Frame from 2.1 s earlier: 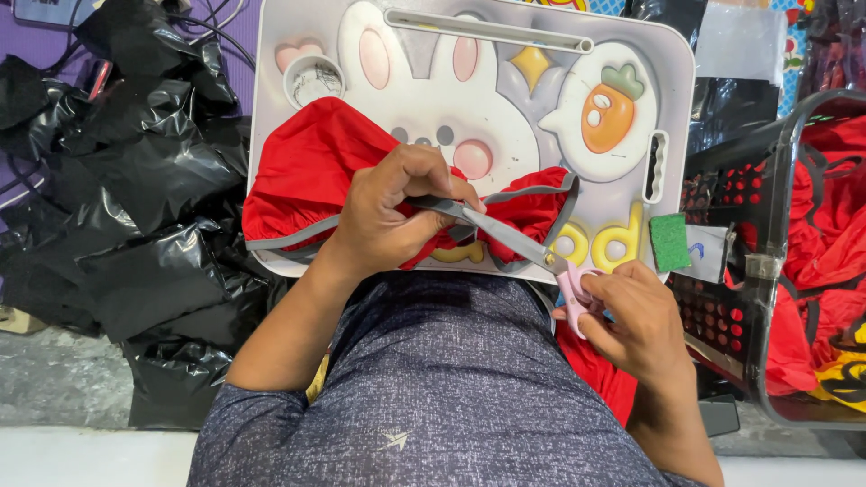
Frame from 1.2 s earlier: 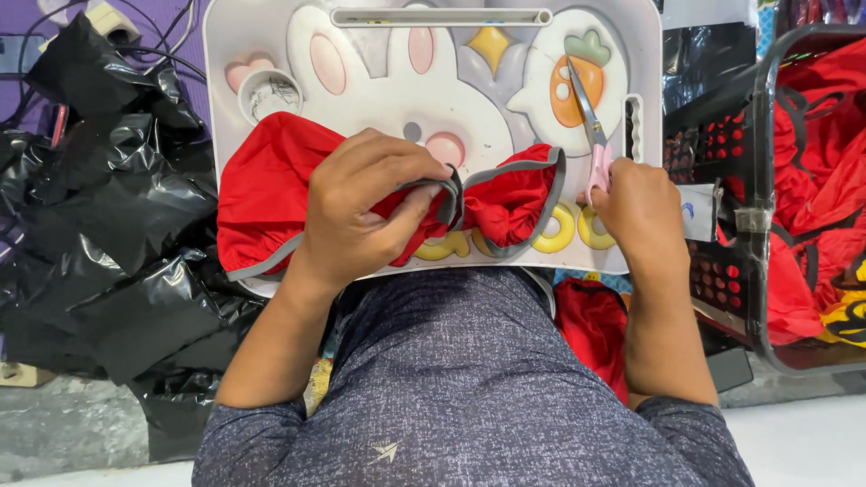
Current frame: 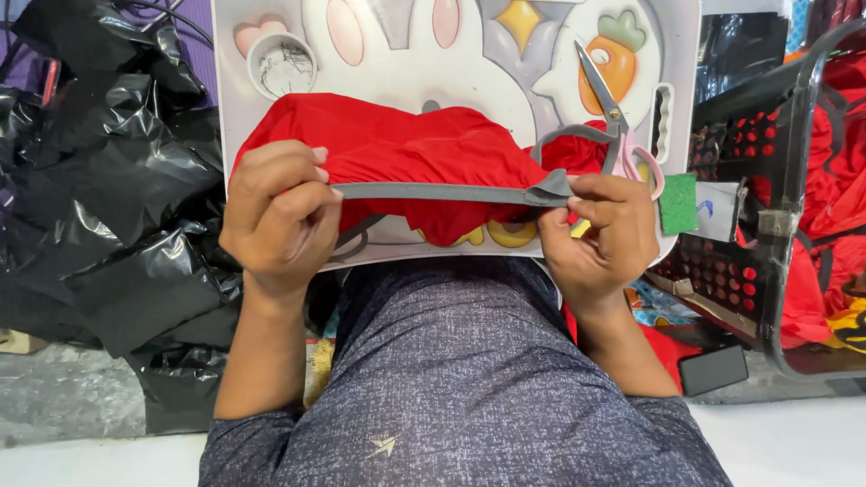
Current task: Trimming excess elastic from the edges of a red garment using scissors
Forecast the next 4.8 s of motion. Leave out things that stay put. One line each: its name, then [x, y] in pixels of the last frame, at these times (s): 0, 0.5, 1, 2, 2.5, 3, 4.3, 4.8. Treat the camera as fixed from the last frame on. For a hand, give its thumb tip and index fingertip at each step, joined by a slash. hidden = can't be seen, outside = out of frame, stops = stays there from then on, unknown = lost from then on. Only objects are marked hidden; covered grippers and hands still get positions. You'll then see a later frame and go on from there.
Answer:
red garment with gray elastic trim: [413, 165] [405, 175] [381, 219] [417, 201] [406, 212] [416, 212] [428, 210] [424, 205]
left hand: [322, 156]/[334, 192] [302, 147]/[304, 148] [241, 108]/[241, 121] [336, 128]/[344, 98] [495, 190]/[489, 193] [497, 195]/[508, 206] [497, 200]/[504, 196] [501, 197]/[504, 199]
right hand: [570, 196]/[571, 209] [543, 196]/[541, 185] [540, 184]/[538, 180] [522, 193]/[511, 184] [516, 194]/[518, 176] [499, 222]/[500, 218] [515, 211]/[511, 206] [504, 205]/[506, 207]

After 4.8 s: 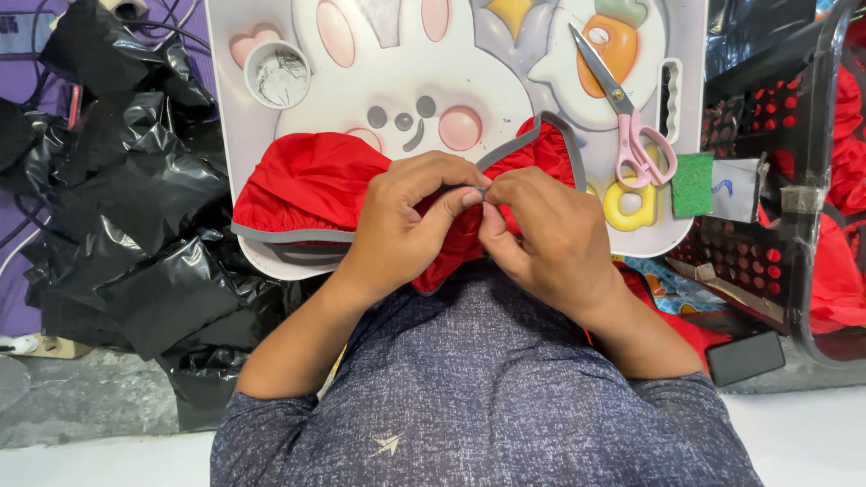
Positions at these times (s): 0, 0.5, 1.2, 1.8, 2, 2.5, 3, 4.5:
pink-handled scissors: [618, 99] [618, 99] [618, 99] [618, 99] [618, 99] [617, 97] [638, 92] [539, 221]
red garment with gray elastic trim: [406, 203] [409, 202] [408, 202] [423, 200] stops
left hand: [482, 190]/[486, 192] [469, 185]/[473, 189] [469, 186]/[476, 190] [479, 187]/[485, 191] [465, 177]/[471, 178] [449, 153]/[453, 150] [471, 192]/[464, 153] [452, 176]/[423, 157]
right hand: [487, 198]/[490, 200] [490, 196]/[485, 195] [510, 182]/[506, 188] [513, 183]/[512, 191] [621, 145]/[627, 148] [629, 164]/[643, 149] [640, 174]/[640, 149] [555, 270]/[564, 252]

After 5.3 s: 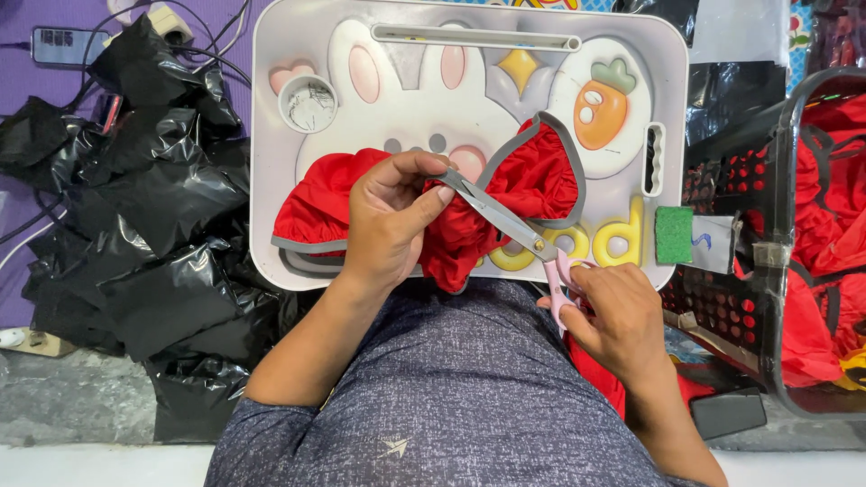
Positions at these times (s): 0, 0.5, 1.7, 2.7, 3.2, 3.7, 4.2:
pink-handled scissors: [540, 245] [539, 243] [530, 230] [592, 144] [614, 143] stops
red garment with gray elastic trim: [436, 210] [436, 210] [432, 211] [391, 212] [440, 185] [442, 181] [479, 175]
left hand: [455, 193]/[442, 168] [453, 190]/[437, 168] [453, 189]/[437, 166] [500, 214]/[508, 221] [314, 163]/[319, 178] [304, 170]/[298, 201] [395, 170]/[401, 199]
right hand: [558, 299]/[570, 278] [556, 293]/[570, 275] [551, 277]/[559, 263] [584, 185]/[594, 162] [593, 200]/[593, 203] [551, 189]/[555, 189] [558, 200]/[555, 199]

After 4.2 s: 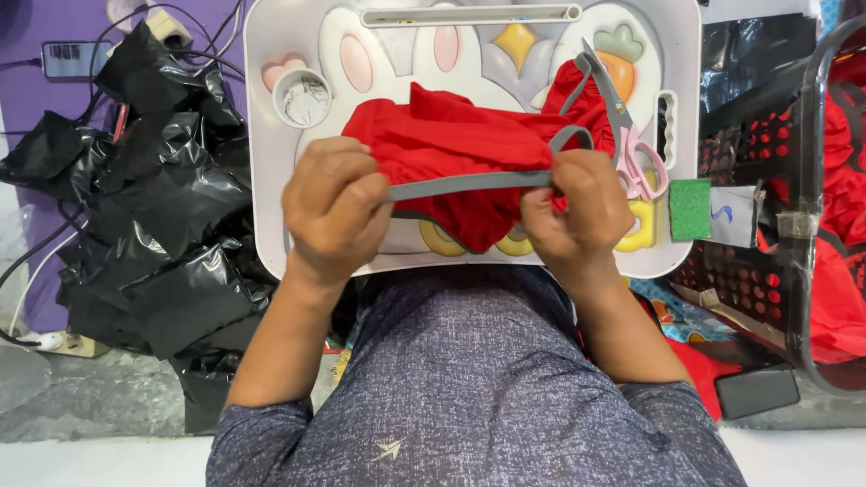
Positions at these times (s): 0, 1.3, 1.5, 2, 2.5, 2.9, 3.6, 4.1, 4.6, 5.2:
red garment with gray elastic trim: [467, 160] [476, 167] [449, 167] [432, 171] [437, 178] [436, 176] [440, 174] [441, 173] [439, 189] [414, 250]
left hand: [375, 161]/[385, 190] [449, 224]/[428, 162] [452, 211]/[457, 210] [418, 210]/[415, 228] [438, 225]/[444, 246] [443, 218]/[449, 249] [441, 212]/[449, 227] [436, 198]/[444, 208] [338, 147]/[344, 169] [431, 201]/[462, 192]
right hand: [555, 180]/[551, 180] [557, 191]/[569, 191] [548, 206]/[547, 203] [478, 241]/[487, 222] [483, 241]/[478, 235] [469, 221]/[472, 223] [497, 209]/[496, 221] [464, 211]/[466, 193] [468, 212]/[467, 183] [508, 239]/[525, 160]

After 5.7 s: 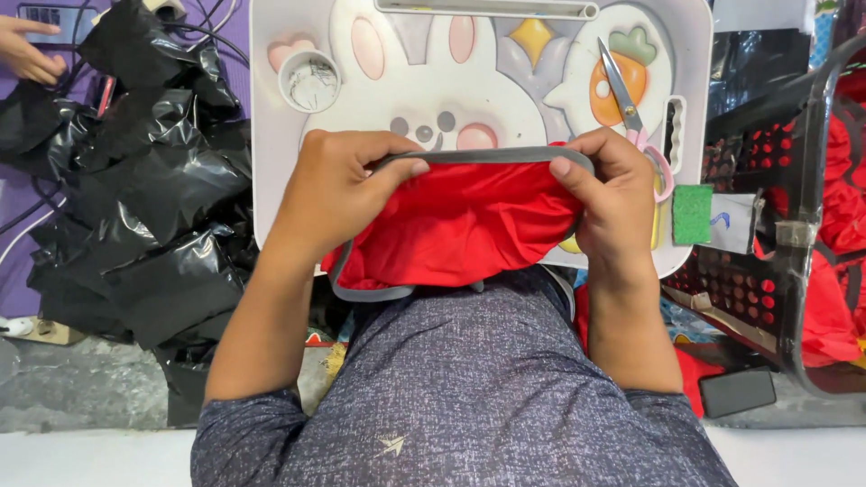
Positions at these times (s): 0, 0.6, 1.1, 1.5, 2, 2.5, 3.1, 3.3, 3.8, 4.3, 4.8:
red garment with gray elastic trim: [453, 219] [463, 220] [467, 220] [472, 217] [478, 211] [484, 184] [492, 165] [479, 170] [498, 162] [496, 159] [483, 213]
left hand: [415, 169]/[426, 162] [393, 157]/[409, 185] [399, 165]/[414, 184] [419, 178]/[447, 170] [456, 183]/[479, 184] [347, 156]/[359, 194] [374, 144]/[376, 167] [397, 146]/[404, 171] [398, 146]/[404, 178] [330, 168]/[360, 193] [377, 154]/[373, 172]
right hand: [552, 157]/[564, 153] [591, 169]/[596, 169] [587, 184]/[587, 183] [589, 179]/[591, 173] [574, 187]/[557, 172] [643, 204]/[631, 191] [644, 174]/[644, 197] [574, 213]/[596, 147] [631, 196]/[630, 206] [659, 212]/[651, 220] [652, 173]/[642, 187]

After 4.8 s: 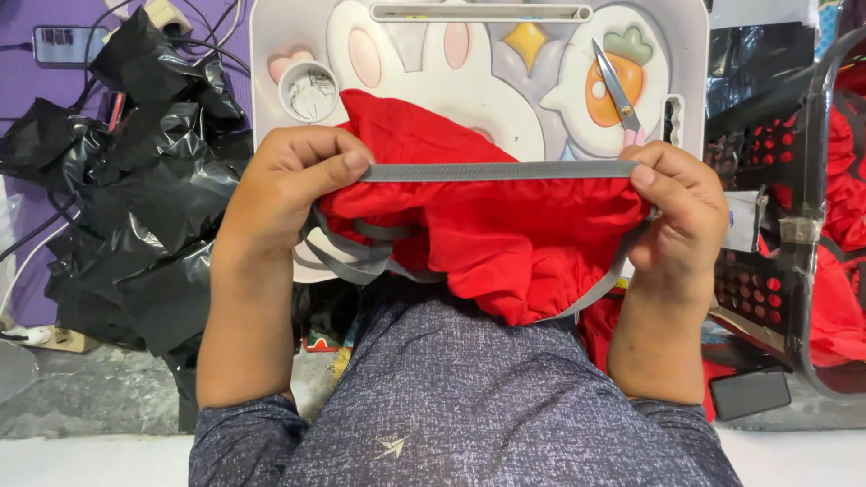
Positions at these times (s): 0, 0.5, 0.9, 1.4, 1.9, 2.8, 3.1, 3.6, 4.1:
red garment with gray elastic trim: [474, 216] [474, 211] [450, 196] [469, 184] [472, 191] [462, 192] [455, 191] [461, 195] [462, 194]
left hand: [367, 161]/[364, 179] [374, 168]/[390, 163] [445, 199]/[459, 165] [412, 184]/[419, 171] [411, 190]/[438, 180] [431, 206]/[447, 192] [441, 204]/[458, 192] [457, 217]/[469, 213] [457, 210]/[467, 206]
right hand: [641, 173]/[632, 187] [618, 163]/[618, 164] [479, 205]/[487, 164] [539, 166]/[532, 171] [600, 148]/[592, 156] [535, 176]/[534, 177] [494, 208]/[492, 186] [475, 208]/[479, 226] [483, 230]/[489, 216]

